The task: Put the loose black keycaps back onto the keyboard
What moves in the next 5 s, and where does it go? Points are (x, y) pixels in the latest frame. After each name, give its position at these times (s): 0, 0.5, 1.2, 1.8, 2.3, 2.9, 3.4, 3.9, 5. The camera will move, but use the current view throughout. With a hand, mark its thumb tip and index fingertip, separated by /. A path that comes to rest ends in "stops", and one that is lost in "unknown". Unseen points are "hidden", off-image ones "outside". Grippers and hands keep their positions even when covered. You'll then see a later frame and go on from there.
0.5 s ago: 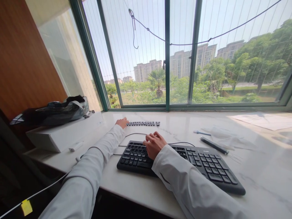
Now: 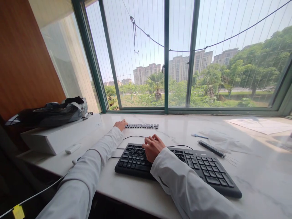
black keycap: hidden hidden hidden hidden hidden (130, 122) (135, 141) (132, 147) (132, 152)
left hand: (125, 128)/(127, 126) (125, 127)/(127, 127) (125, 125)/(127, 126) (126, 124)/(129, 124) (126, 127)/(127, 127) (131, 124)/(131, 122) (135, 144)/(137, 141) (131, 152)/(134, 147) (131, 154)/(132, 151)
right hand: (146, 149)/(145, 149) (146, 149)/(145, 149) (146, 149)/(145, 149) (146, 149)/(146, 150) (146, 149)/(146, 150) (146, 149)/(146, 150) (146, 146)/(144, 146) (142, 149)/(140, 150) (139, 154)/(132, 152)

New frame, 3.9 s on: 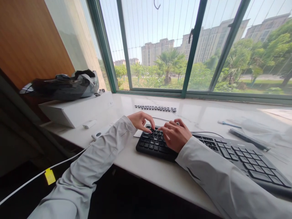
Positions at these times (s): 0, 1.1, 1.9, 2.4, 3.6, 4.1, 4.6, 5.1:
black keycap: (153, 129) (152, 133) (152, 134) (153, 135) hidden hidden hidden hidden
left hand: (152, 133)/(154, 129) (152, 136)/(151, 132) (152, 134)/(151, 132) (152, 135)/(149, 132) (141, 111)/(140, 110) (142, 109)/(143, 107) (143, 109)/(143, 108) (157, 123)/(156, 119)
right hand: (164, 132)/(161, 132) (161, 136)/(152, 133) (162, 136)/(152, 135) (163, 138)/(155, 139) (164, 135)/(159, 134) (165, 135)/(162, 134) (164, 135)/(161, 135) (168, 132)/(164, 132)

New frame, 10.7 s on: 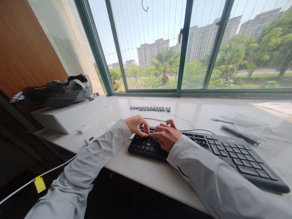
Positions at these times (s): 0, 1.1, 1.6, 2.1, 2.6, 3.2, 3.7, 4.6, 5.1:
black keycap: hidden hidden hidden hidden hidden (158, 121) (158, 122) (157, 121) (155, 130)
left hand: (147, 136)/(148, 134) (148, 124)/(146, 123) (136, 114)/(134, 114) (140, 110)/(139, 111) (140, 108)/(138, 109) (157, 123)/(157, 123) (157, 123)/(159, 122) (157, 125)/(156, 121) (154, 132)/(154, 129)
right hand: (158, 137)/(149, 138) (158, 135)/(148, 135) (159, 134)/(152, 132) (160, 132)/(159, 134) (161, 131)/(160, 132) (160, 122)/(160, 120) (158, 122)/(159, 123) (157, 124)/(157, 121) (157, 129)/(156, 128)

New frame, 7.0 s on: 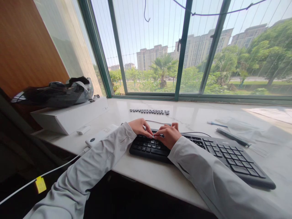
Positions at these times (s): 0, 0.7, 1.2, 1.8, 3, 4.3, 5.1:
left hand: (153, 138)/(152, 136) (153, 138)/(152, 135) (152, 138)/(152, 136) (153, 139)/(151, 137) (140, 115)/(138, 115) (162, 123)/(162, 124) (160, 124)/(161, 125)
right hand: (153, 137)/(154, 138) (156, 137)/(156, 140) (156, 137)/(154, 140) (157, 140)/(159, 144) (155, 134)/(159, 137) (165, 122)/(166, 120) (163, 124)/(163, 124)

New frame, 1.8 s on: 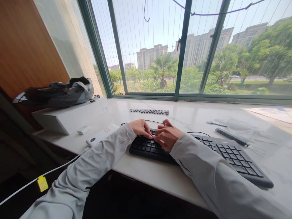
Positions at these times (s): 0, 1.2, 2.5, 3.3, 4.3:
left hand: (152, 139)/(151, 136) (140, 115)/(138, 115) (162, 123)/(162, 124) (160, 124)/(161, 125) (163, 126)/(163, 122)
right hand: (157, 140)/(159, 143) (155, 134)/(159, 137) (165, 121)/(166, 120) (163, 124)/(163, 124) (163, 125)/(163, 123)

